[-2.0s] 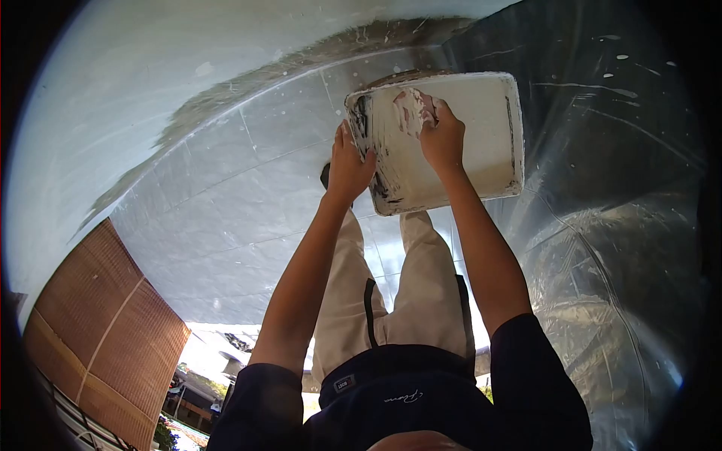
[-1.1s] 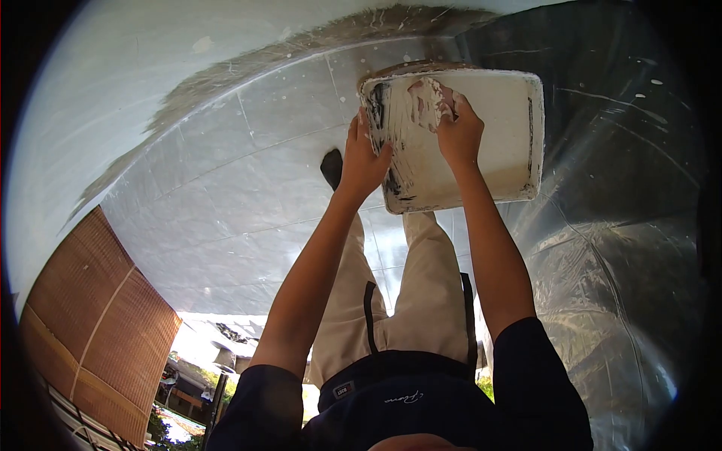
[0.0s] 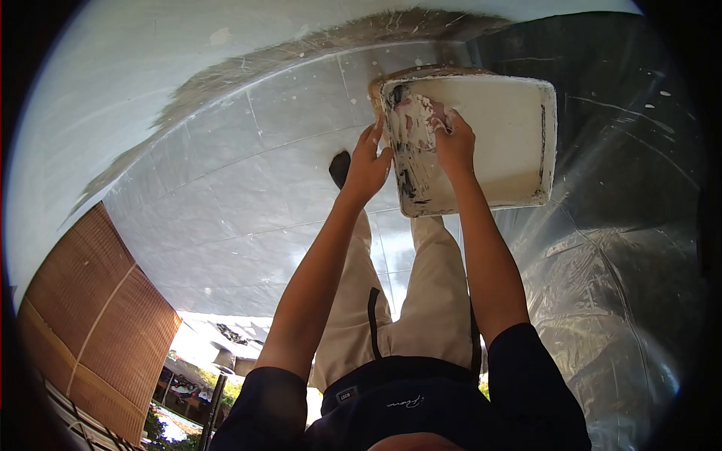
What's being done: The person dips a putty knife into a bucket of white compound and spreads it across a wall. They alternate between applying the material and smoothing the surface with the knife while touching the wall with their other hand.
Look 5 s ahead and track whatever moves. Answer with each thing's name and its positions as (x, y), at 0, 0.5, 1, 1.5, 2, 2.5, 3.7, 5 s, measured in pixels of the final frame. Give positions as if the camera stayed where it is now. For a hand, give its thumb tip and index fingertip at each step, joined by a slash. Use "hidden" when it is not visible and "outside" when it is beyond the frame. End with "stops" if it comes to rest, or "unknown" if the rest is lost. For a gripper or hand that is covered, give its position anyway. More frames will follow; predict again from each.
red putty knife coated in white compound: (421, 122) (416, 122) (501, 62) hidden hidden hidden hidden hidden
left hand: (390, 150)/(380, 112) (368, 141)/(369, 118) (386, 73)/(379, 45) unknown
right hand: (435, 120)/(437, 110) (427, 124)/(429, 111) (527, 80)/(523, 48) unknown

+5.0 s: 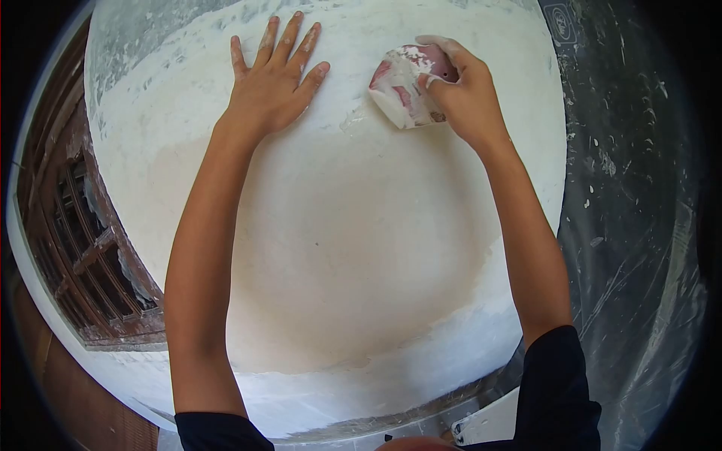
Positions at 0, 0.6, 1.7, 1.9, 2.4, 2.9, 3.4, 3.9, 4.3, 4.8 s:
red putty knife coated in white compound: (411, 85) (410, 71) (420, 101) (401, 124) (433, 88) (417, 90) (408, 80) (405, 129) (449, 177) (512, 293)
right hand: (424, 80)/(420, 47) (418, 71)/(417, 37) (428, 104)/(417, 70) (419, 116)/(405, 79) (447, 88)/(447, 55) (433, 82)/(427, 47) (425, 76)/(426, 41) (420, 122)/(425, 90) (466, 174)/(475, 147) (524, 291)/(527, 276)

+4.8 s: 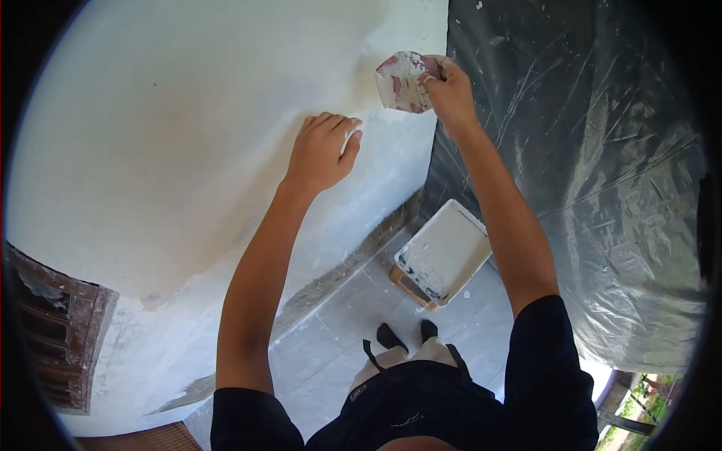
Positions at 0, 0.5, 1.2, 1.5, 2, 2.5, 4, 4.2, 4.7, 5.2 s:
red putty knife coated in white compound: (407, 81) (447, 183) (425, 268) (411, 277) (396, 301) (432, 272) (423, 271) (418, 276) (415, 264) (416, 214)
left hand: (355, 135)/(357, 127) (405, 219)/(404, 215) (399, 271)/(397, 272) (397, 257)/(392, 264) (392, 251)/(395, 268) (400, 262)/(401, 274) unknown
right hand: (422, 75)/(421, 62) (457, 181)/(456, 174) (421, 277)/(418, 268) (407, 289)/(406, 280) (391, 307)/(390, 301) (441, 274)/(441, 263) (428, 265)/(430, 257) (424, 270)/(425, 263) (422, 257)/(420, 250) (428, 210)/(424, 202)

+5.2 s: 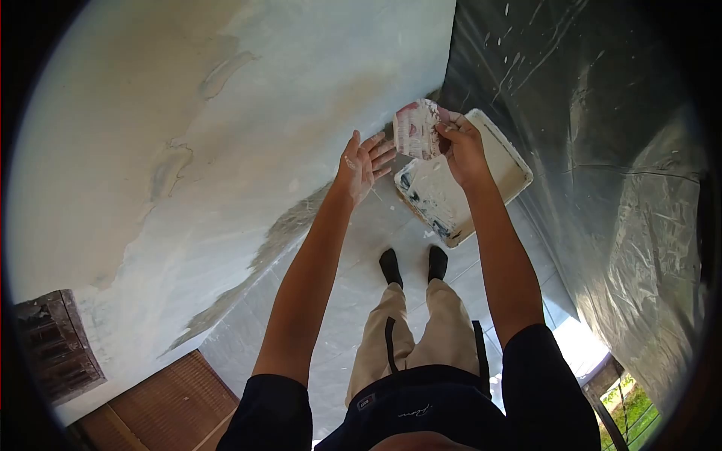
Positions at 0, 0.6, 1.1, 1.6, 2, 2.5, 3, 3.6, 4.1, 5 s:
red putty knife coated in white compound: (420, 129) (352, 1) hidden hidden hidden hidden hidden hidden hidden hidden
left hand: (355, 128)/(383, 136) (189, 52)/(269, 41) unknown
right hand: (439, 124)/(434, 112) (380, 9)/outside unknown

